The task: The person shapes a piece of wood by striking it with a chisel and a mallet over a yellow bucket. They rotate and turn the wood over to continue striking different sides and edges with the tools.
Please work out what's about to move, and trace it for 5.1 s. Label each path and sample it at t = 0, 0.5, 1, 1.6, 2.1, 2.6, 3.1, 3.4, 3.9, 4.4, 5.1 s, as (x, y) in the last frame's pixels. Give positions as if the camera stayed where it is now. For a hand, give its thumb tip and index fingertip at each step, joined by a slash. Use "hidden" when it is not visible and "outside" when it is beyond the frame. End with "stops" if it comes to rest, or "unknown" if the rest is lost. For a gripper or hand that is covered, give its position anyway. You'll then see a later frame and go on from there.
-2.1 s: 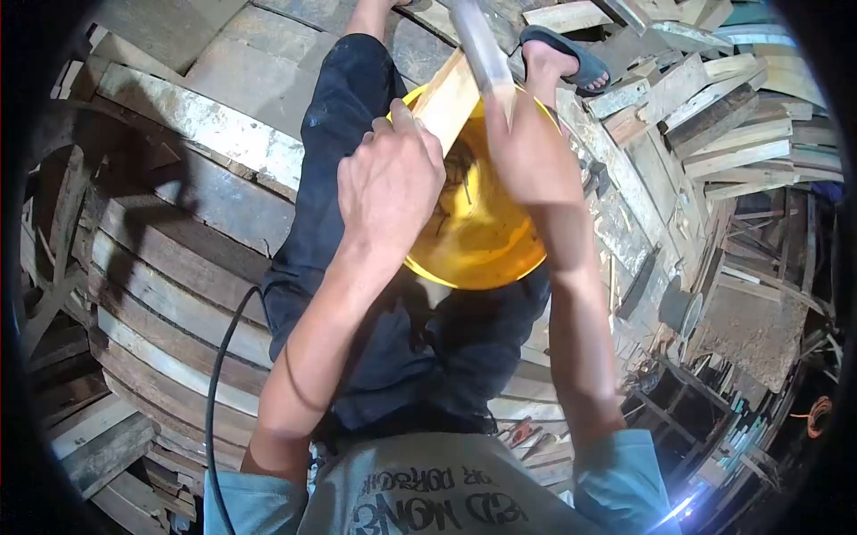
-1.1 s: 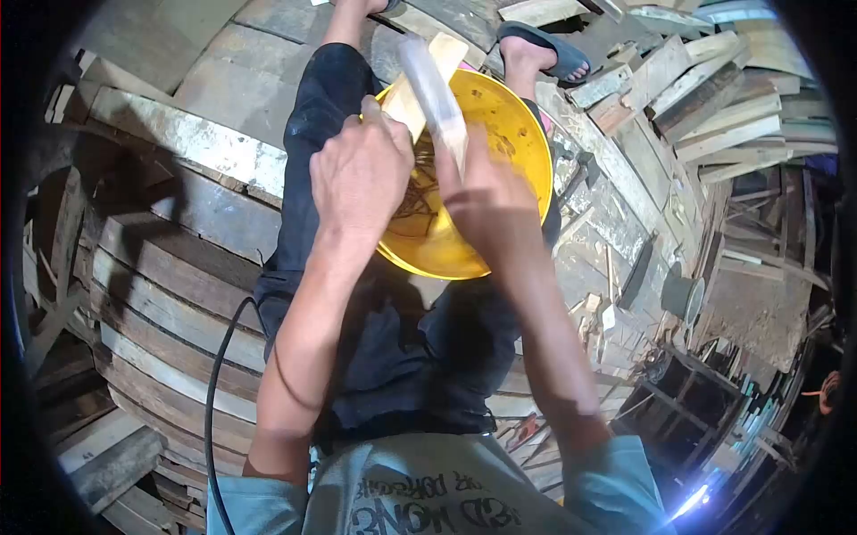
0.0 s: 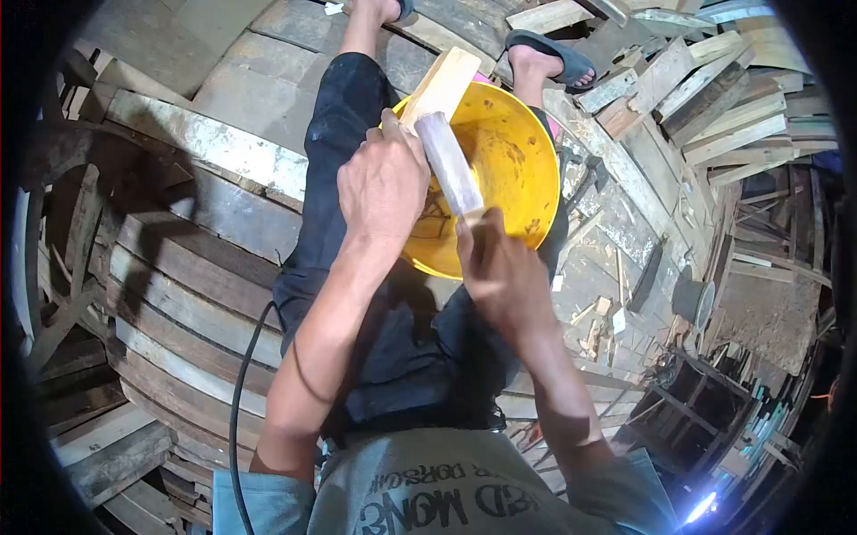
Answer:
pale wooden block: (435, 96) (435, 99) (455, 119) (451, 124) (455, 121) (452, 122) (450, 120) (458, 118) (458, 118) (454, 121) (447, 117)
flat metal blade tool with wooden handle: (455, 177) (461, 177) (463, 183) (471, 104) (476, 102) (486, 79) (491, 67) (501, 152) (502, 143) (489, 139) (503, 51)
left hand: (403, 134)/(384, 121) (404, 135)/(386, 124) (393, 130)/(383, 146) (412, 133)/(391, 127) (448, 156)/(408, 127) (438, 163)/(406, 130) (439, 163)/(406, 130) (440, 167)/(407, 135) (441, 170)/(408, 139) (441, 172)/(410, 140) (442, 163)/(410, 133)
right hand: (459, 215)/(481, 216) (461, 219)/(488, 213) (466, 227)/(489, 223) (474, 154)/(496, 157) (481, 146)/(500, 150) (489, 123)/(501, 137) (490, 106)/(499, 123) (502, 190)/(517, 193) (502, 172)/(511, 183) (486, 173)/(498, 182) (490, 89)/(492, 107)

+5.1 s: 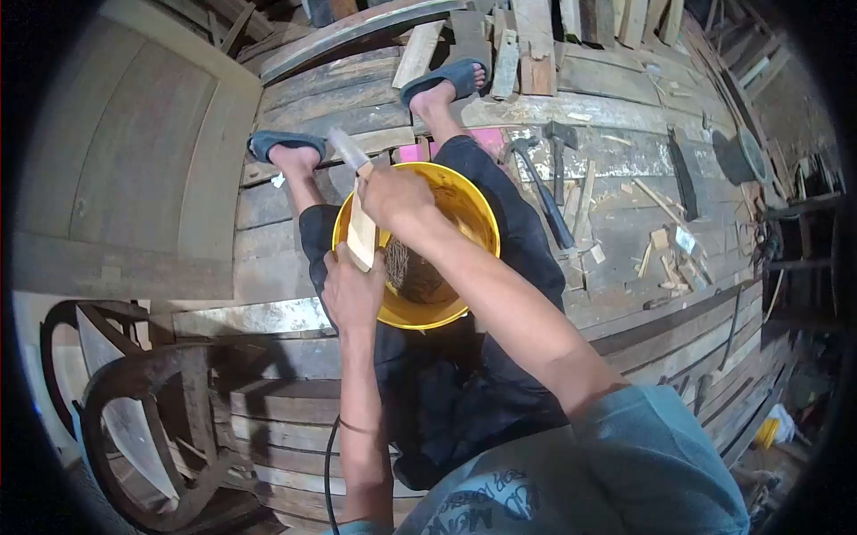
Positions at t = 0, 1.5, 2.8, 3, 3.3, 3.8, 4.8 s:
pale wooden block: (362, 225) (365, 203) (357, 219) (350, 232) (358, 221) stops
flat metal blade tool with wooden handle: (354, 155) (338, 206) (374, 215) (338, 171) (372, 204) (375, 202) (379, 198)
right hand: (366, 188)/(385, 192) (361, 244)/(366, 248) (393, 244)/(406, 243) (356, 202)/(366, 206) (388, 235)/(402, 239) (392, 231)/(406, 235) (394, 226)/(407, 230)

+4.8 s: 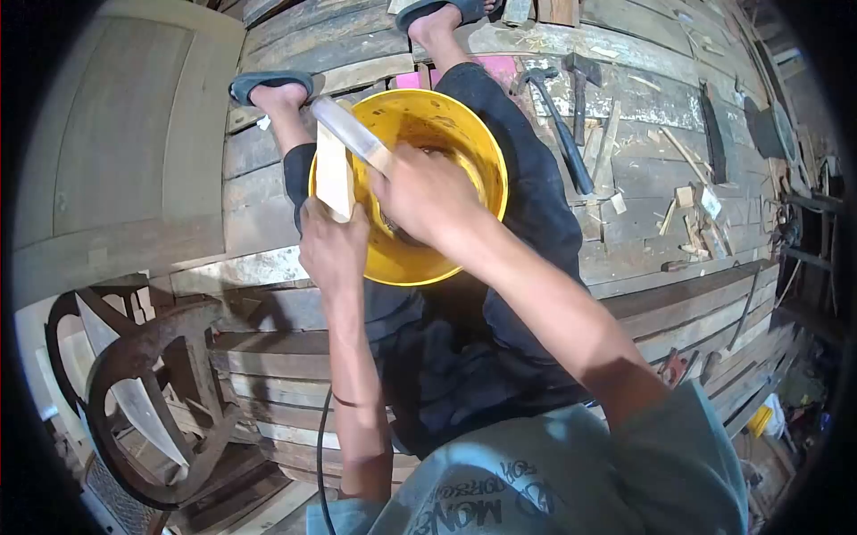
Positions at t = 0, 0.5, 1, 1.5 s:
flat metal blade tool with wooden handle: (356, 136) (343, 124) (343, 113) (339, 101)
right hand: (375, 170)/(394, 173) (361, 160)/(379, 161) (358, 149)/(377, 158) (355, 141)/(373, 151)

